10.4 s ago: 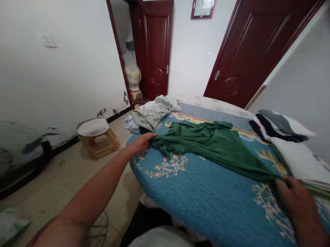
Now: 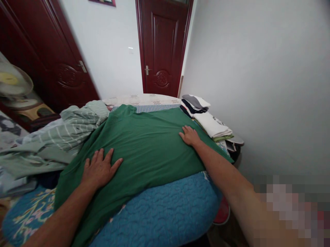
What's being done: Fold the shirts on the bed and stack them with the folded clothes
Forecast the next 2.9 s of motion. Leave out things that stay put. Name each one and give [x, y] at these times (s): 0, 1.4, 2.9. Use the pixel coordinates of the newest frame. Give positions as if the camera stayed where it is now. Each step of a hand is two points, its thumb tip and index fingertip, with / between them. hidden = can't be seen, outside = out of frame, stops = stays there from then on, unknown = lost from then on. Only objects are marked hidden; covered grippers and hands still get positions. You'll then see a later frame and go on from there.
right hand: [180, 133]/[182, 128] [192, 119]/[192, 119] [177, 142]/[181, 134]

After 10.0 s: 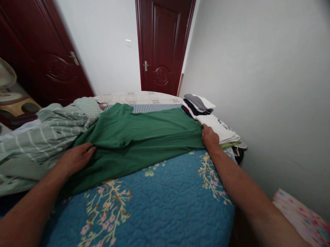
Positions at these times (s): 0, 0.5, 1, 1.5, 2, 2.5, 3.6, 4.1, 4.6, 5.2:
green T-shirt: [142, 137] [142, 138] [143, 139] [143, 140] [143, 139] [149, 141] [152, 141] stops
left hand: [95, 146]/[94, 151] [113, 151]/[108, 148] [128, 172]/[129, 175] [130, 176]/[128, 181] [123, 159]/[122, 152] [120, 155]/[111, 145] [93, 159]/[88, 152] [84, 155]/[78, 152] [79, 159]/[79, 153] [109, 161]/[109, 159]
right hand: [205, 130]/[205, 124] [204, 132]/[206, 125] [206, 133]/[204, 132] [207, 135]/[206, 134] [185, 141]/[187, 135] [193, 138]/[197, 134] [126, 132]/[128, 125] [134, 130]/[136, 120] [132, 128]/[132, 126] [132, 130]/[133, 127]

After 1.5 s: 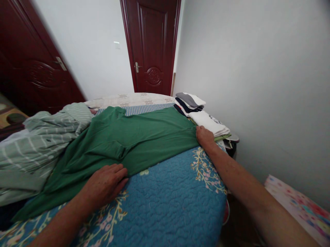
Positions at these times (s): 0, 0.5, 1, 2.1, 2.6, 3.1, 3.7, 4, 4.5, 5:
green T-shirt: [137, 141] [136, 140] [143, 141] [146, 141] [149, 141] [146, 142] [147, 141] [147, 141] [139, 143] [141, 145]
left hand: [125, 177]/[123, 182] [117, 162]/[116, 154] [114, 157]/[105, 149] [87, 164]/[80, 157] [76, 161]/[70, 159] [72, 165]/[71, 159] [103, 165]/[103, 162] [95, 163]/[93, 160] [77, 162]/[83, 154] [90, 156]/[84, 150]
right hand: [198, 131]/[198, 130] [178, 138]/[180, 133] [186, 135]/[189, 131] [120, 135]/[121, 127] [127, 132]/[129, 122] [125, 131]/[125, 128] [125, 133]/[126, 130] [125, 131]/[126, 128] [110, 155]/[107, 155] [115, 180]/[109, 185]

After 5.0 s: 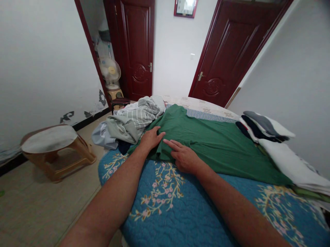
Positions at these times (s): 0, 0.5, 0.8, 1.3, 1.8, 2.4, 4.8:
green T-shirt: [204, 144] [201, 143] [200, 140] [198, 135] [195, 135] [194, 139] [198, 139]
left hand: [164, 133]/[160, 128] [156, 132]/[160, 127] [155, 133]/[157, 127] [170, 137]/[171, 128] [173, 143]/[167, 132] [172, 142]/[164, 132] [138, 141]/[135, 139]
right hand: [177, 160]/[171, 161] [179, 156]/[176, 155] [178, 149]/[178, 150] [183, 142]/[184, 136] [178, 145]/[183, 136] [222, 152]/[228, 146] [289, 184]/[281, 179]

